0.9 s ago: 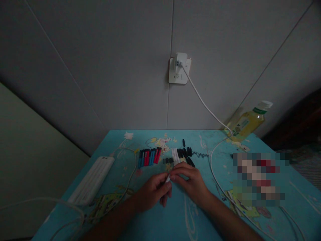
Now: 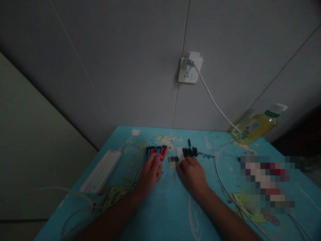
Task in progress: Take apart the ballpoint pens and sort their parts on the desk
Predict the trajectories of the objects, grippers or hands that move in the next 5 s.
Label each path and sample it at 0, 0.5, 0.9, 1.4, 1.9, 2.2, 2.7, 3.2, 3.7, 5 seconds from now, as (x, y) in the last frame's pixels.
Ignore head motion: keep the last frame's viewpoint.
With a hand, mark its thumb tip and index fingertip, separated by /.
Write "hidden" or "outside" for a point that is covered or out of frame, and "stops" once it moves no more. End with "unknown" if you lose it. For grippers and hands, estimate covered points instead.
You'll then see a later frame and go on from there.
thin white ink refill: hidden (177, 154) (178, 154) (172, 162) (175, 165) (172, 171) (172, 174) (165, 159) (167, 159) (173, 164)
left hand: (160, 157)/(163, 159) (164, 160)/(166, 163) (163, 161)/(167, 163) (162, 160)/(165, 161) (167, 168)/(168, 169) (171, 175)/(169, 173) (171, 177)/(171, 176) (162, 163)/(162, 166) (163, 164)/(163, 167) (167, 169)/(169, 169)
right hand: (180, 165)/(182, 168) (184, 164)/(184, 167) (186, 162)/(186, 165) (188, 164)/(185, 166) (186, 165)/(182, 164) (179, 172)/(176, 171) (177, 174)/(178, 176) (175, 163)/(175, 162) (175, 163)/(177, 164) (183, 166)/(179, 165)

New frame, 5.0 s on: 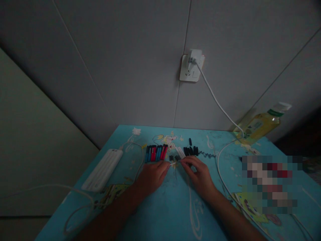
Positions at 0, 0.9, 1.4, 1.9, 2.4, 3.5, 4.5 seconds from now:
black pen grip section: (196, 161) (196, 161) (198, 159) (199, 161) (198, 159) (175, 174) (175, 172)
left hand: (168, 168)/(170, 168) (171, 176)/(171, 176) (168, 170)/(170, 167) (168, 170)/(171, 168) (168, 170)/(171, 169) (174, 178)/(172, 176) (171, 175)/(171, 174)
right hand: (184, 164)/(180, 163) (177, 174)/(174, 164) (197, 161)/(198, 160) (197, 164)/(199, 161) (197, 161)/(197, 158) (176, 177)/(176, 173) (179, 173)/(180, 175)

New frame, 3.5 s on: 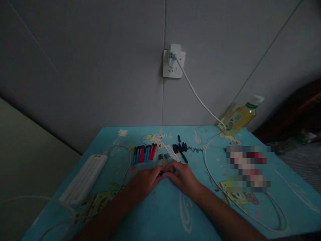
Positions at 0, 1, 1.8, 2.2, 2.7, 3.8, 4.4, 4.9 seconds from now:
black pen grip section: (162, 173) (163, 170) (163, 175) (163, 169) (160, 165) (162, 169) (165, 171) (165, 171)
left hand: (163, 177)/(161, 174) (160, 174)/(161, 173) (162, 179)/(164, 174) (160, 174)/(161, 170) (158, 170)/(160, 167) (160, 173)/(161, 170) (160, 174)/(164, 167) (159, 173)/(164, 167)
right hand: (164, 176)/(164, 172) (168, 171)/(169, 173) (166, 176)/(168, 177) (189, 149)/(187, 145) (188, 149)/(186, 148) (168, 170)/(167, 169) (169, 169)/(172, 176) (169, 170)/(172, 183)

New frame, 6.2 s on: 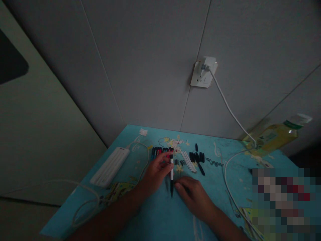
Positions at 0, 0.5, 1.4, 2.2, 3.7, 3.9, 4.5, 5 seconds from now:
white pen barrel with black clip: (172, 171) (173, 174) (174, 178) (180, 169) (230, 147) stops
black pen grip section: (172, 187) (173, 191) (173, 194) (177, 185) (231, 154) stops
red pen barrel: (171, 155) (171, 155) (171, 155) (171, 155) (171, 155) (171, 155) (171, 158) (170, 162)
left hand: (173, 165)/(172, 154) (175, 167)/(174, 156) (176, 171)/(175, 160) (176, 173)/(173, 154) (168, 166)/(172, 163) (167, 166)/(170, 163) (167, 169)/(174, 166) (172, 175)/(175, 174)
right hand: (177, 186)/(177, 193) (174, 191)/(176, 197) (173, 192)/(176, 202) (179, 183)/(175, 189) (207, 158)/(205, 155) (194, 168)/(190, 165) (189, 167)/(189, 169) (186, 166)/(185, 164)

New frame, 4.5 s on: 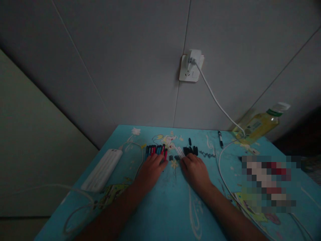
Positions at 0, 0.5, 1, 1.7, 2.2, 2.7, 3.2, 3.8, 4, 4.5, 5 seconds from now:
red pen barrel: (166, 155) (165, 158) (166, 171) (170, 173) (169, 172) (168, 172) (166, 168) (164, 167) (165, 167) (169, 174) (169, 174)
thin white ink refill: hidden hidden hidden hidden (180, 155) (180, 153) (180, 154) (176, 163) (175, 164) (178, 165) (174, 169)
left hand: (162, 166)/(169, 162) (167, 171)/(170, 170) (165, 171)/(169, 168) (172, 176)/(172, 173) (168, 172)/(171, 171) (169, 172)/(171, 171) (168, 170)/(170, 167) (166, 166)/(168, 165) (167, 167)/(168, 166) (171, 174)/(169, 175) (170, 174)/(169, 174)
right hand: (183, 162)/(184, 164) (180, 161)/(179, 159) (183, 161)/(183, 163) (177, 175)/(175, 175) (185, 163)/(186, 166) (189, 162)/(188, 164) (189, 163)/(185, 159) (186, 165)/(183, 167) (186, 167)/(182, 168) (186, 170)/(181, 168) (196, 162)/(193, 160)

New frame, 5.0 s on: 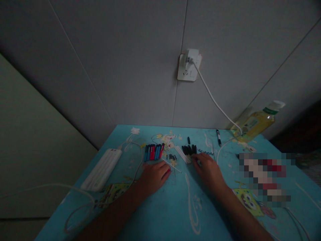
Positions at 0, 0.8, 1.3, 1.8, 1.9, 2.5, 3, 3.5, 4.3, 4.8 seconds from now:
red pen barrel: (168, 172) hidden hidden (152, 165) (152, 165) (155, 153) (171, 166) (167, 160) (150, 162) (153, 151)
thin white ink refill: (173, 167) (174, 168) (174, 168) (170, 167) (170, 167) (171, 168) (177, 171) (172, 168) (166, 163) (168, 163)
left hand: (169, 172)/(168, 172) (168, 172)/(168, 173) (169, 172)/(171, 170) (155, 163)/(158, 161) (156, 163)/(159, 161) (158, 153)/(163, 154) (172, 168)/(175, 167) (167, 162)/(171, 162) (155, 162)/(155, 158) (154, 153)/(155, 147)
right hand: (195, 160)/(191, 158) (183, 136)/(181, 132) (185, 138)/(184, 136) (186, 138)/(186, 140) (186, 138)/(185, 139) (182, 138)/(182, 139) (178, 163)/(175, 156) (178, 167)/(171, 159) (177, 168)/(177, 169) (178, 169)/(179, 170)

